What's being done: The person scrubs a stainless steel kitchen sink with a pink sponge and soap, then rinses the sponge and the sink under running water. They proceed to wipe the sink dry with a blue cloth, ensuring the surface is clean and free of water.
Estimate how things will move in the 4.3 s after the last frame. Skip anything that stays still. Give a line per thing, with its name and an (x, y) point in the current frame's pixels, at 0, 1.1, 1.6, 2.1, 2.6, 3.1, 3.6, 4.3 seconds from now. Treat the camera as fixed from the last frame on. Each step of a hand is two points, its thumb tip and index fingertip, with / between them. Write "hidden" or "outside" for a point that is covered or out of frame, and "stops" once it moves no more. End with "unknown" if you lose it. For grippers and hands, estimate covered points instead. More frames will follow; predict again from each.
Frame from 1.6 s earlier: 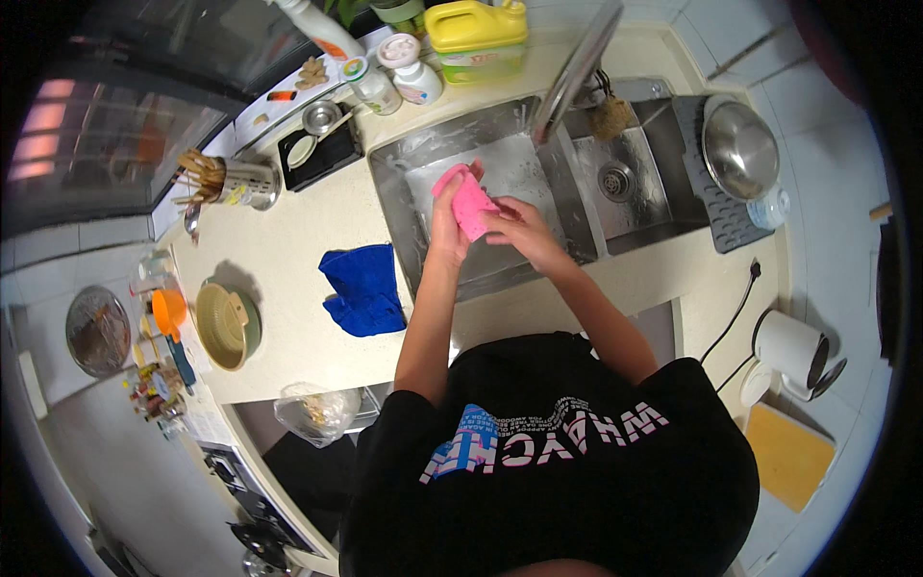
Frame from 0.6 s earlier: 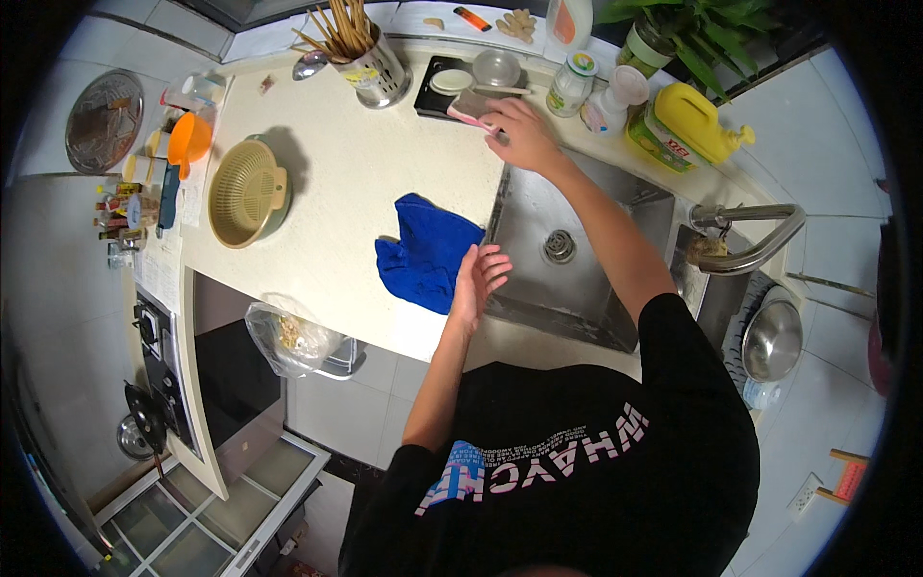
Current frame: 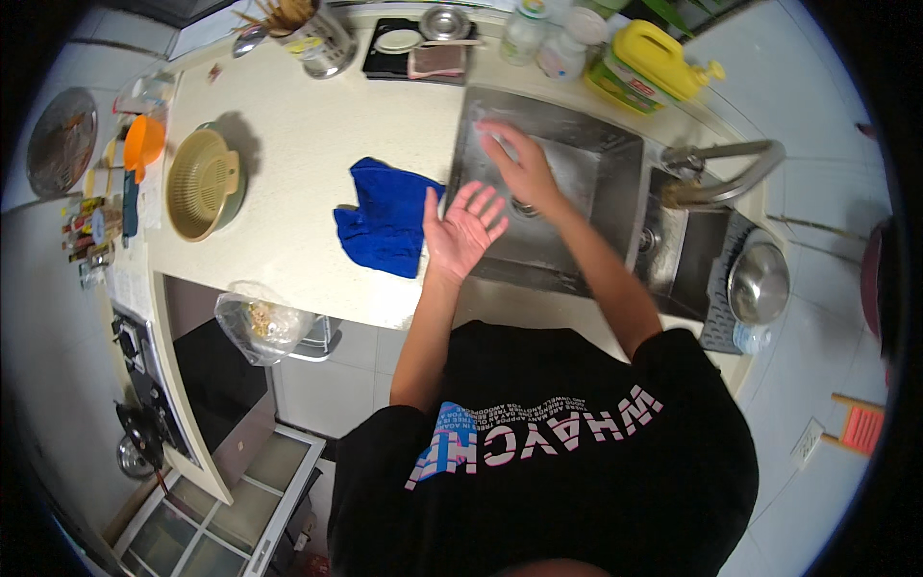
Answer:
blue cloth: (387, 218) (387, 218) (387, 218) (415, 204) (571, 199) (603, 164) (571, 183) (577, 224)
metal faucet lever: (681, 162) (689, 155) (709, 166) stops
left hand: (436, 188)/(481, 183) (467, 239)/(465, 229) (398, 291)/(383, 279) (403, 213)/(387, 204) (553, 191)/(525, 181) (573, 146)/(603, 161) (565, 182)/(569, 179) (582, 192)/(579, 197)
right hand: (490, 140)/(482, 127) (699, 138)/(695, 135) (617, 191)/(599, 188) (602, 190)/(583, 189) (603, 183)/(599, 184) (587, 167)/(586, 164) (587, 168)/(565, 169) (593, 190)/(574, 200)

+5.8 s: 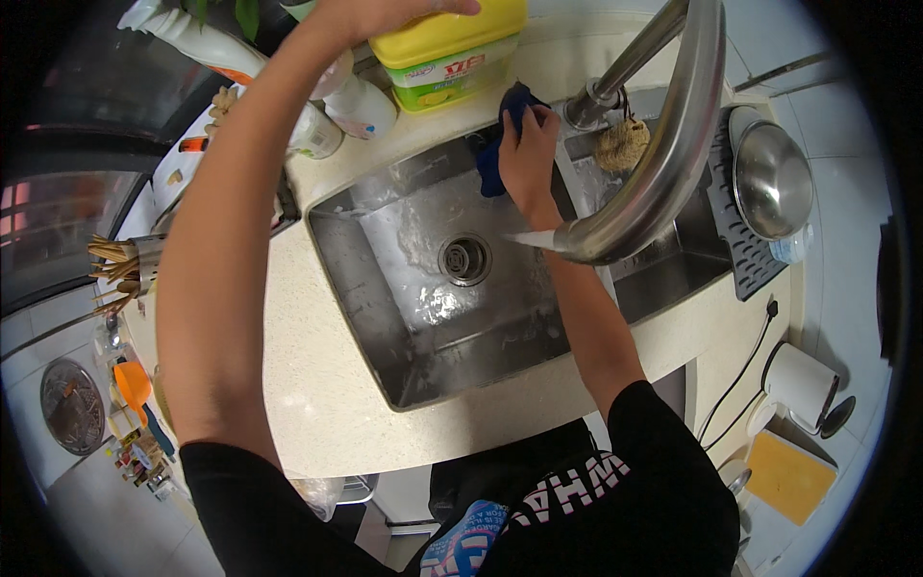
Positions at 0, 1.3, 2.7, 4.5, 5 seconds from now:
blue cloth: (505, 138) (518, 239) (388, 206) (507, 256) (480, 253)
yellow detergent jug: (450, 49) (497, 50) stops
white bottle with pink top: (356, 100) (356, 100) (375, 83) (373, 94) (373, 94)
left hand: (473, 3)/outside (488, 224)/(492, 216) (359, 70)/(378, 29) (517, 272)/(497, 234) (485, 253)/(470, 240)
right hand: (509, 118)/(525, 108) (536, 204)/(523, 203) (400, 210)/(390, 200) (527, 229)/(501, 234) (501, 235)/(487, 225)

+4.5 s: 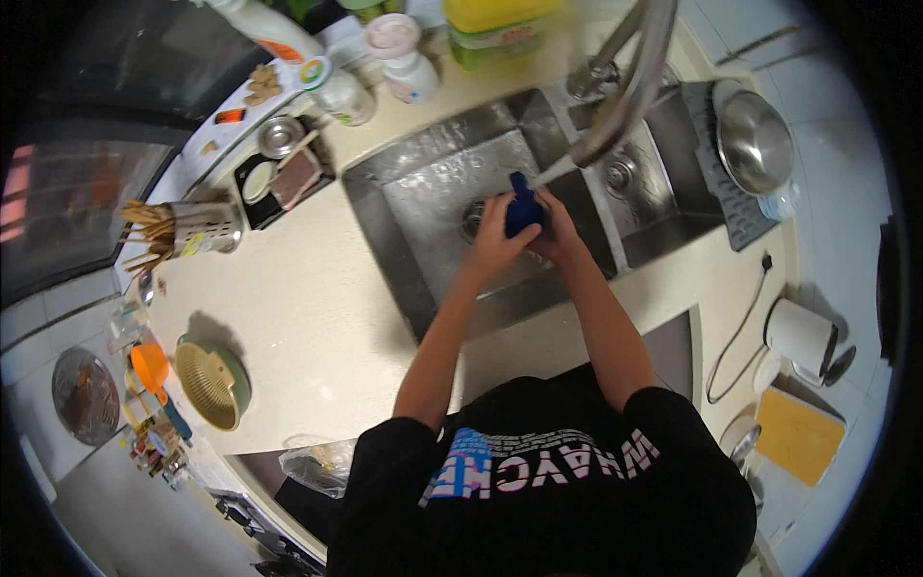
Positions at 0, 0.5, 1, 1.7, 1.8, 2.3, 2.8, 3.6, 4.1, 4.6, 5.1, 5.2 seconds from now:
blue cloth: (522, 211) (500, 205) (501, 89) (610, 237) (608, 245) (615, 217) (549, 151) (577, 144) (592, 271) (444, 339) (447, 297) (443, 300)
left hand: (533, 222)/(513, 191) (505, 204)/(490, 195) (522, 112)/(510, 95) (563, 270)/(550, 242) (501, 292)/(484, 268) (408, 316)/(368, 309) (408, 318)/(370, 311) (410, 317)/(371, 309) (408, 316)/(369, 310) (392, 325)/(369, 312) (390, 340)/(380, 315) (384, 343)/(375, 319)
right hand: (539, 187)/(516, 194) (518, 188)/(504, 182) (550, 96)/(549, 76) (628, 257)/(634, 248) (620, 275)/(627, 263) (652, 183)/(620, 181) (581, 137)/(545, 131) (607, 132)/(587, 127) (623, 280)/(615, 272) (457, 355)/(447, 345) (443, 326)/(437, 302) (441, 328)/(436, 305)

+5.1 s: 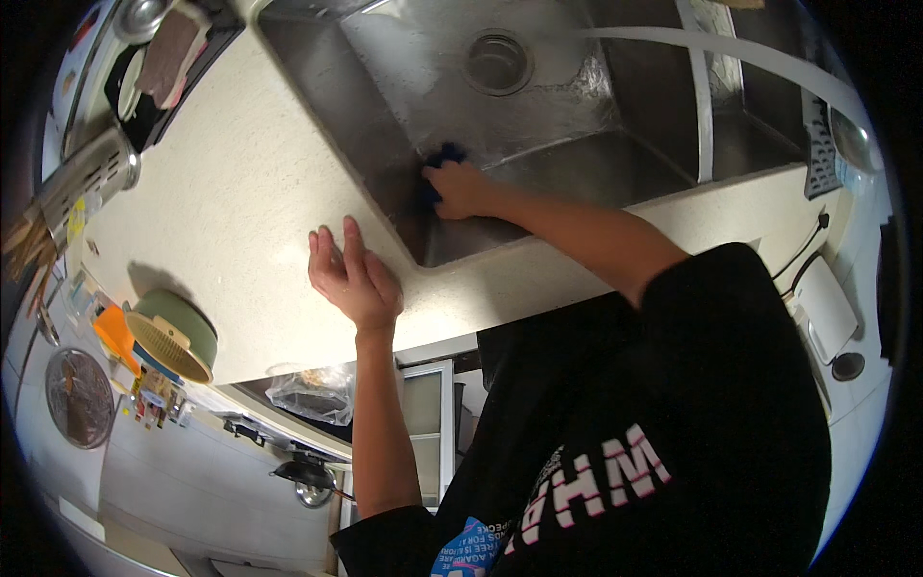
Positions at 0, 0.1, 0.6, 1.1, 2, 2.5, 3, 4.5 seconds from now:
blue cloth: (440, 166) (435, 170) (430, 170) (571, 117) (575, 87) (537, 51) (375, 154) (585, 54)
right hand: (437, 207)/(427, 174) (435, 210)/(426, 176) (431, 211)/(423, 186) (604, 83)/(565, 85) (613, 49)/(581, 29) (575, 18)/(529, 9) (354, 165)/(371, 162) outside

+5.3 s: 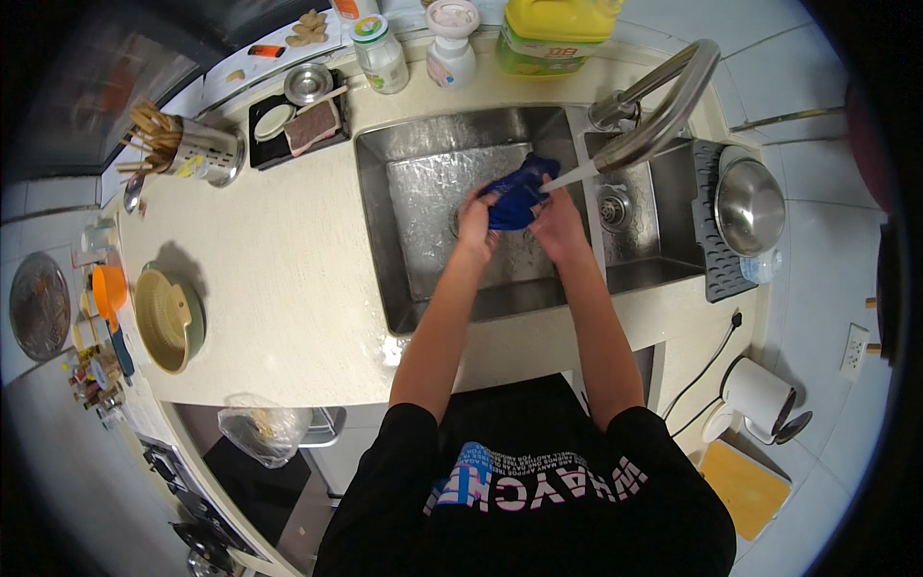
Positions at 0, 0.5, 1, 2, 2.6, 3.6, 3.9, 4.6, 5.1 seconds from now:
blue cloth: (516, 195) (422, 148) (381, 229) (513, 217) (504, 173) (537, 171) (542, 172) (570, 186) (580, 197)
left hand: (490, 188)/(490, 177) (403, 134)/(410, 131) (325, 255)/(331, 246) (500, 200)/(489, 204) (480, 156)/(468, 150) (476, 145)/(464, 155) (479, 144)/(470, 153) (506, 149)/(502, 161) (525, 159)/(524, 174)
right hand: (541, 179)/(534, 167) (422, 134)/(429, 132) (387, 253)/(387, 255) (530, 210)/(535, 207) (563, 152)/(561, 153) (588, 147)/(580, 150) (598, 147)/(588, 149) (624, 167)/(613, 167) (637, 174)/(629, 179)

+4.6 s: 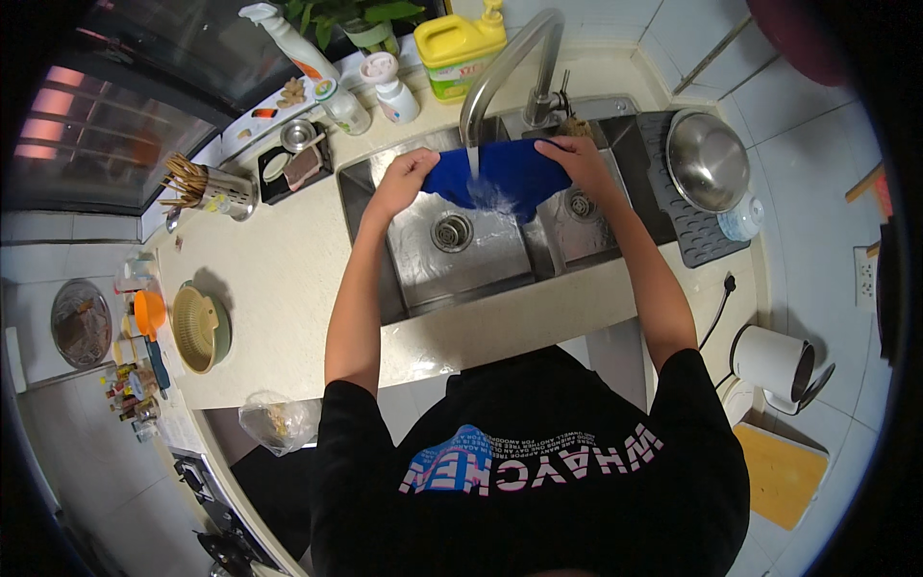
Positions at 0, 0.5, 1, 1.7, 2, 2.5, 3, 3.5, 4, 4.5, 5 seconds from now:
blue cloth: (498, 176) (514, 184) (517, 183) (455, 195) (427, 194) (442, 210) (443, 212) (465, 186) (504, 159) (489, 158) (448, 202)
left hand: (436, 157)/(440, 168) (459, 163)/(464, 175) (465, 158)/(471, 170) (393, 184)/(394, 199) (364, 195)/(367, 211) (388, 230)/(391, 232) (412, 275)/(409, 270) (432, 256)/(421, 245) (464, 201)/(454, 194) (480, 196)/(488, 186) (439, 206)/(440, 215)
right hand: (539, 147)/(537, 152) (558, 151)/(560, 160) (565, 150)/(566, 155) (498, 153)/(499, 155) (475, 160)/(478, 160) (496, 189)/(502, 191) (514, 198)/(516, 190) (550, 164)/(558, 159) (619, 139)/(622, 145) (511, 178)/(507, 165) (569, 102)/(566, 99)

